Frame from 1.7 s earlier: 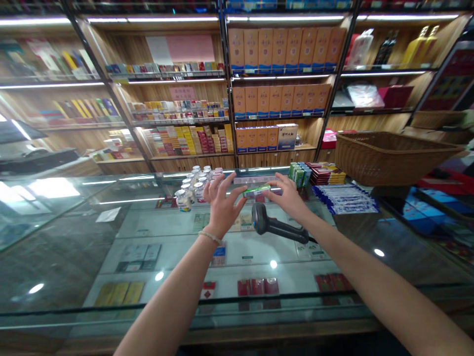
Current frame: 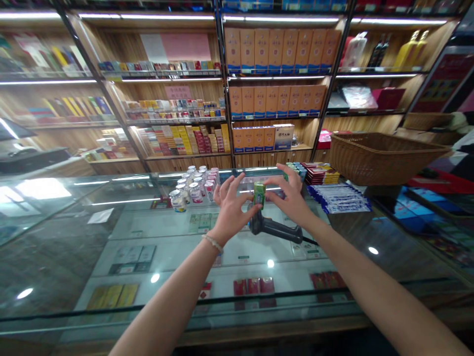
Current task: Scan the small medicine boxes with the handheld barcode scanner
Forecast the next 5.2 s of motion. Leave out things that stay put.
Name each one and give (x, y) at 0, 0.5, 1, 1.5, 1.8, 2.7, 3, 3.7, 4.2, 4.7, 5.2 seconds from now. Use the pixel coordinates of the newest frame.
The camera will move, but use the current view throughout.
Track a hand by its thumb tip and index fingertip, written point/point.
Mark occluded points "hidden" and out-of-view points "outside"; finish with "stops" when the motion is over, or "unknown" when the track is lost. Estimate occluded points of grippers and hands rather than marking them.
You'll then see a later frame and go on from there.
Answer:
small green medicine box: (259, 195) (272, 184) (300, 182) (301, 181) (302, 180) (303, 182) (303, 181) (303, 181) (303, 181) (300, 177) (299, 176)
left hand: (258, 204)/(254, 203) (268, 194)/(264, 193) (295, 189)/(292, 189) (298, 187)/(294, 189) (300, 188)/(294, 190) (300, 194)/(291, 187) (301, 204)/(291, 190) unknown
right hand: (264, 191)/(264, 186) (277, 180)/(273, 176) (303, 178)/(299, 174) (304, 179)/(300, 174) (304, 182)/(300, 176) (310, 185)/(304, 177) (306, 192)/(304, 190) (296, 191)/(298, 190) (298, 188)/(297, 186) stops

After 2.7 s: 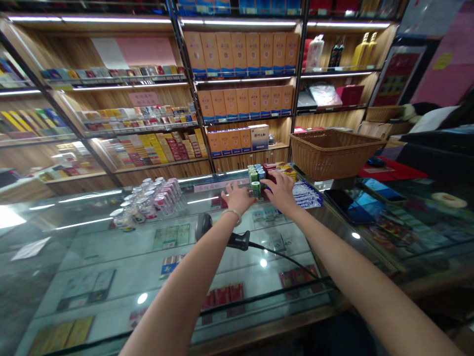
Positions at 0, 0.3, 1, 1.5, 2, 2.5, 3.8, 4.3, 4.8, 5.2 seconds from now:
left hand: (258, 200)/(251, 193) (258, 210)/(251, 196) unknown
right hand: (266, 190)/(261, 183) (264, 197)/(263, 195) (253, 198)/(259, 195) (255, 194)/(258, 191) (253, 192)/(258, 189) (254, 192)/(258, 189) (248, 192)/(248, 177) (223, 203)/(224, 186) (222, 211)/(223, 195) (222, 213)/(223, 197)

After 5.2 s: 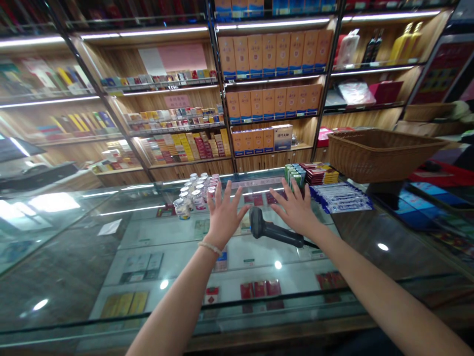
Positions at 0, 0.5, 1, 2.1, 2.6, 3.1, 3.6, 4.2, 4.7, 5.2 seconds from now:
small white and red medicine box: hidden hidden (212, 201) (214, 202) (215, 200) (222, 193) (235, 193) (247, 198) stops
left hand: (247, 204)/(241, 188) (209, 196)/(199, 180) (199, 200)/(187, 188) unknown
right hand: (273, 205)/(270, 190) (248, 203)/(246, 189) (218, 201)/(216, 185) (218, 195)/(207, 196) (217, 196)/(212, 194) (229, 193)/(231, 187) (242, 192)/(245, 189) (252, 196)/(255, 195) (259, 220)/(266, 193) (258, 246)/(266, 210)

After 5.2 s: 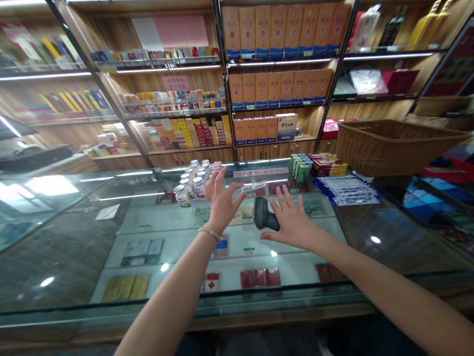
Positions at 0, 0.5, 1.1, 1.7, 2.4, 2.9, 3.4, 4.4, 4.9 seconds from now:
black handheld barcode scanner: (273, 222) (272, 220) (278, 206) (274, 221) (274, 220) (273, 218) (270, 221) (267, 224) (272, 225)
right hand: (260, 236)/(269, 200) (270, 227)/(270, 215) (272, 218)/(271, 201) (261, 240)/(259, 225) (263, 238)/(262, 229) (261, 235)/(261, 213) (270, 230)/(265, 211) (267, 231)/(263, 216) (259, 240)/(262, 214)

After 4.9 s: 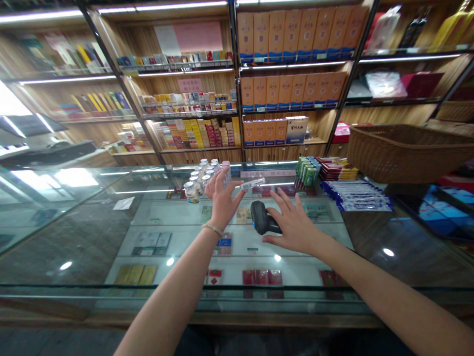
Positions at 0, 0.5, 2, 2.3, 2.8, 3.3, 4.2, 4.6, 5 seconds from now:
small white and red medicine box: (253, 183) (257, 181) (260, 181) (258, 179) (273, 169) (298, 160) (301, 167) (300, 164) (296, 161)
left hand: (245, 190)/(242, 185) (248, 188)/(245, 183) (256, 193)/(253, 190) (255, 191)/(252, 190) (267, 181)/(263, 180) (291, 170)/(286, 170) (294, 177)/(290, 176) (292, 174)/(288, 173) (290, 171)/(288, 171)
right hand: (263, 239)/(267, 213) (267, 190)/(272, 181) (262, 183)/(257, 169) (260, 178)/(261, 171) (271, 168)/(271, 163) (298, 159)/(293, 156) (302, 168)/(297, 165) (298, 168)/(296, 163) (295, 169)/(300, 153)

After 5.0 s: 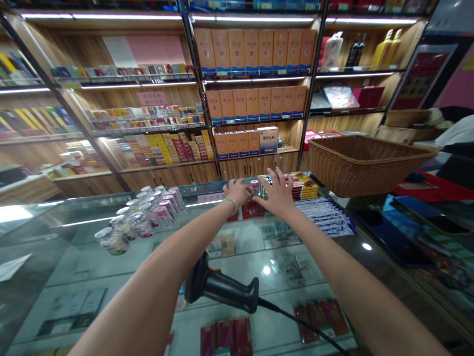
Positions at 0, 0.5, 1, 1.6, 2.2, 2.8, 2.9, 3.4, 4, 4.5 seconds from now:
left hand: (253, 195)/(252, 195) (254, 191)/(252, 190) (254, 191)/(253, 190) (254, 196)/(248, 176) (244, 202)/(242, 184) (215, 209)/(216, 193) (210, 211)/(212, 196) (185, 240)/(193, 220) (169, 244)/(175, 226) (148, 241)/(151, 227)
right hand: (254, 196)/(259, 177) (255, 192)/(265, 173) (254, 192)/(264, 174) (254, 195)/(261, 171) (255, 188)/(257, 174) (239, 195)/(241, 182) (239, 198)/(240, 185) (235, 229)/(237, 212) (226, 241)/(228, 226) (217, 254)/(215, 237)

